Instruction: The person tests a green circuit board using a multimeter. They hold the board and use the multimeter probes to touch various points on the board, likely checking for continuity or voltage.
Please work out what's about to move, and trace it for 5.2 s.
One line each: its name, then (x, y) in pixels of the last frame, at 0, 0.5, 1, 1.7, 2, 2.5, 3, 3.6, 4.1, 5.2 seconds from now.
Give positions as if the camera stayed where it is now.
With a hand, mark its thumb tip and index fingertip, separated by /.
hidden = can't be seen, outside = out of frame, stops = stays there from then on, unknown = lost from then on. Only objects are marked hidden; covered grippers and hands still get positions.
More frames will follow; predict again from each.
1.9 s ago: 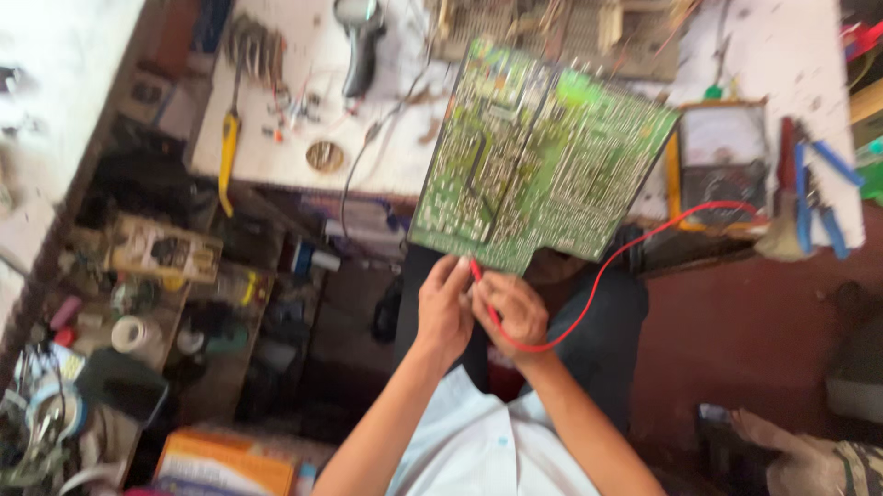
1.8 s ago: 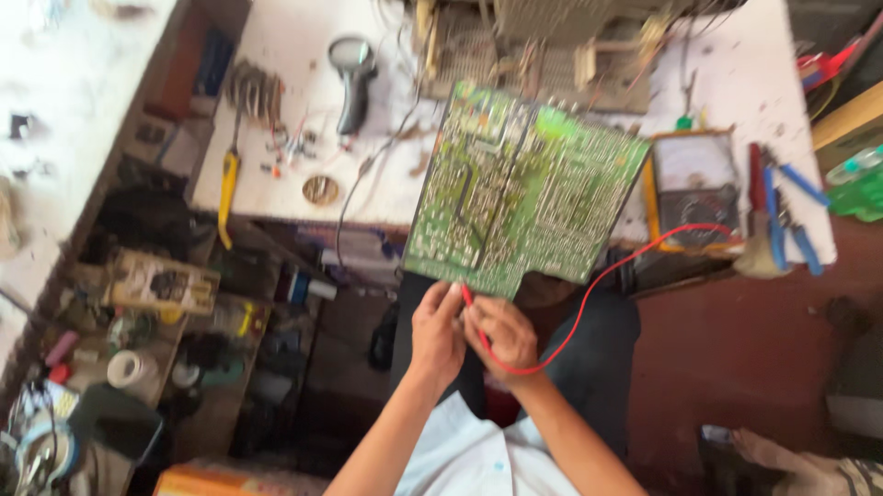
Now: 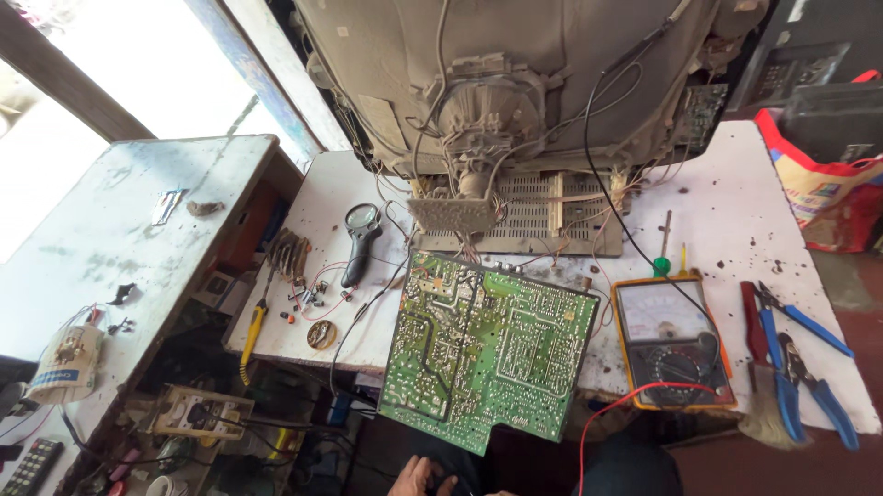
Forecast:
red multimeter probe: hidden hidden hidden (643, 429) (752, 401) (712, 352) (716, 352) (694, 408) (478, 356) (518, 390)
left hand: (458, 473)/(438, 465) (463, 468)/(441, 462) (467, 456)/(449, 453) (453, 473)/(440, 478) (452, 473)/(439, 477) (452, 464)/(439, 466) (456, 465)/(443, 463) (453, 472)/(441, 472) (445, 474)/(433, 476) (251, 439)/(233, 434)

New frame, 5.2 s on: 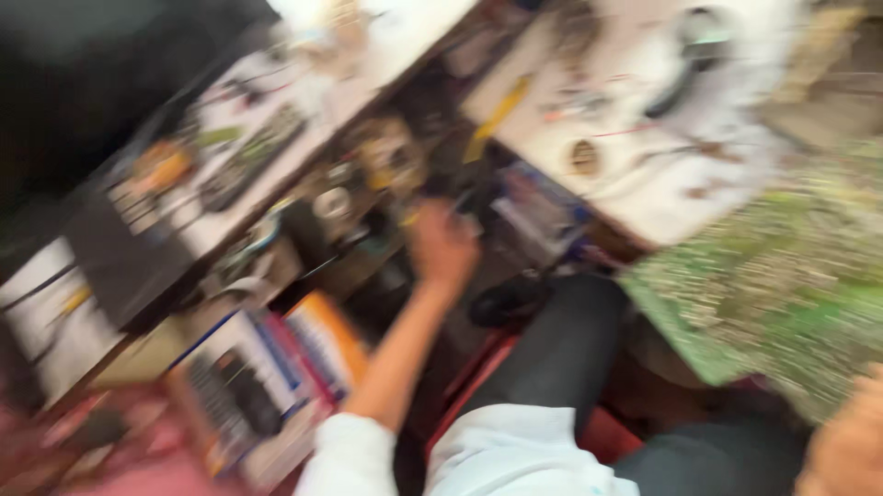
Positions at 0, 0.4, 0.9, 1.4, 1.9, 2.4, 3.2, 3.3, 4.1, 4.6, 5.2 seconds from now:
red multimeter probe: outside outside outside outside outside outside (843, 367) (835, 365) stops
left hand: (462, 225)/(452, 210) (420, 161)/(407, 132) (411, 154)/(404, 126) (399, 171)/(404, 130) (401, 174)/(402, 127) (412, 162)/(405, 130) stops
right hand: (845, 395)/(865, 402) outside outside outside outside outside (828, 372)/(846, 390) (820, 371)/(840, 386) (822, 374)/(836, 387) (813, 371)/(830, 382) (806, 369)/(822, 378)

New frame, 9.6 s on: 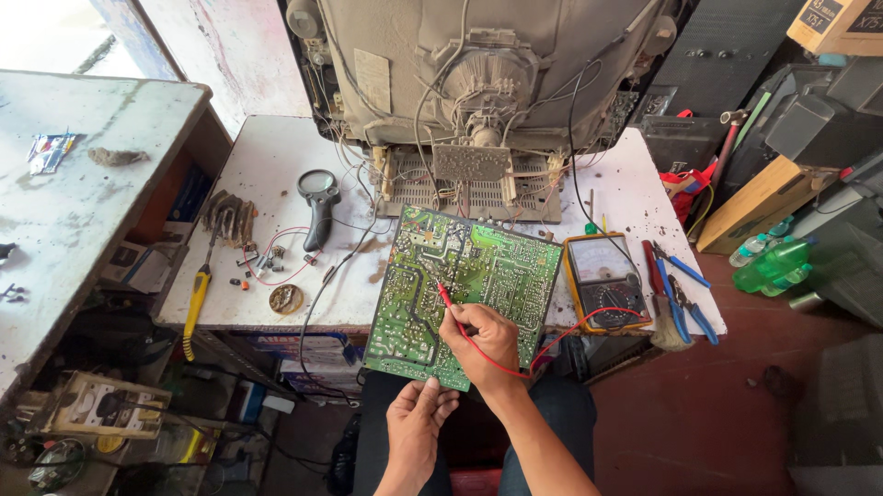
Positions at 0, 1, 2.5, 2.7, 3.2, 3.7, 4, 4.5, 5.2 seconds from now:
red multimeter probe: (448, 302) (449, 301) (448, 296) (449, 297) (453, 365) (443, 391) (438, 387) (435, 387) (451, 391)
left hand: (432, 381)/(439, 386) (432, 379)/(440, 385) (431, 372)/(440, 378) (430, 372)/(439, 377) (421, 371)/(429, 371) (419, 372)/(424, 372) stops
right hand: (446, 312)/(453, 314) (445, 311)/(452, 313) (445, 305)/(455, 312) (444, 306)/(451, 309) (458, 374)/(459, 362) (439, 396)/(445, 393) (436, 394)/(439, 388) (433, 397)/(435, 390) (449, 395)/(454, 389)

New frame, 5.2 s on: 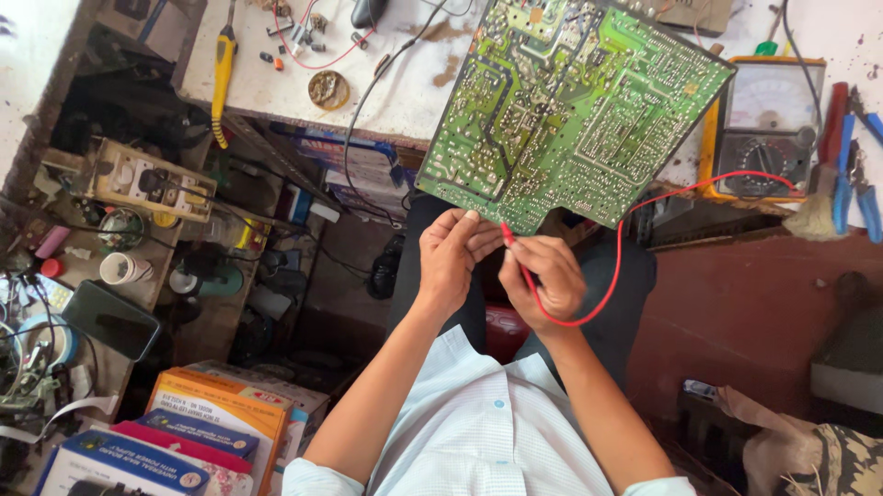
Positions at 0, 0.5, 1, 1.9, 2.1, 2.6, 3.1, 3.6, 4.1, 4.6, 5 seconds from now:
red multimeter probe: (513, 247) (560, 184) (547, 134) (550, 128) (551, 125) (551, 129) (714, 155) (693, 168) (702, 161) (708, 169) (687, 172)
left hand: (469, 214)/(478, 221) (474, 217)/(488, 222) (482, 218)/(493, 227) (479, 222)/(490, 232) (480, 222)/(491, 232) (482, 223)/(492, 232) (479, 221)/(490, 232) (480, 222)/(490, 231) (480, 225)/(492, 234) (481, 221)/(492, 231) (487, 221)/(494, 226)
right hand: (508, 250)/(518, 246) (553, 193)/(568, 183) (542, 143)/(550, 138) (537, 143)/(550, 132) (537, 145)/(550, 133) (537, 142)/(549, 137) (665, 150)/(689, 142) (631, 141)/(693, 141) (647, 133)/(705, 137) (654, 141)/(705, 142) (659, 144)/(662, 141)

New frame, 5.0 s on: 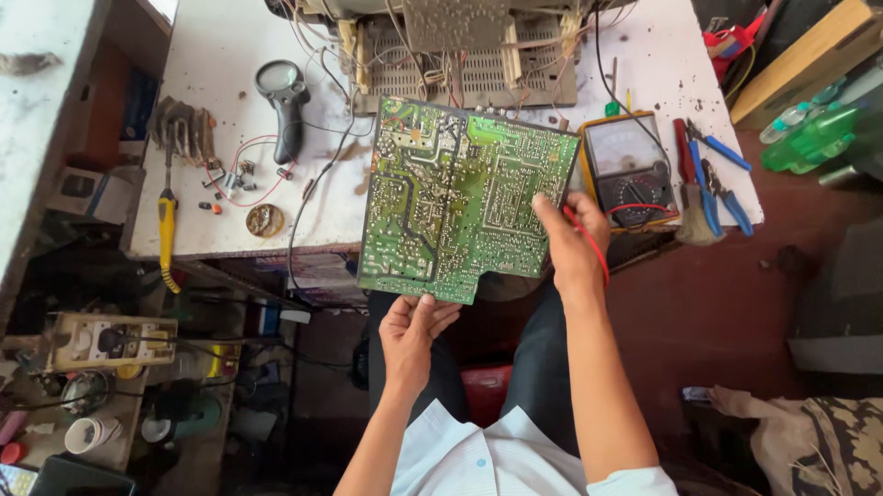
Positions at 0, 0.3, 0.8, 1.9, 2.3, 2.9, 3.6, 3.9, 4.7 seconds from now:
red multimeter probe: (573, 218) (591, 217) hidden (470, 238) (443, 213) (444, 205) (444, 216) stops
left hand: (426, 298)/(434, 301) (425, 299)/(434, 304) (423, 300)/(435, 303) (433, 320)/(440, 324) (426, 335)/(419, 339) stops
right hand: (543, 202)/(546, 198) (567, 187)/(547, 177) (568, 184)/(541, 179) (470, 245)/(475, 232) (443, 221)/(447, 215) (443, 213)/(446, 206) (443, 224)/(445, 217) (441, 227)/(447, 221) (438, 231)/(443, 224)

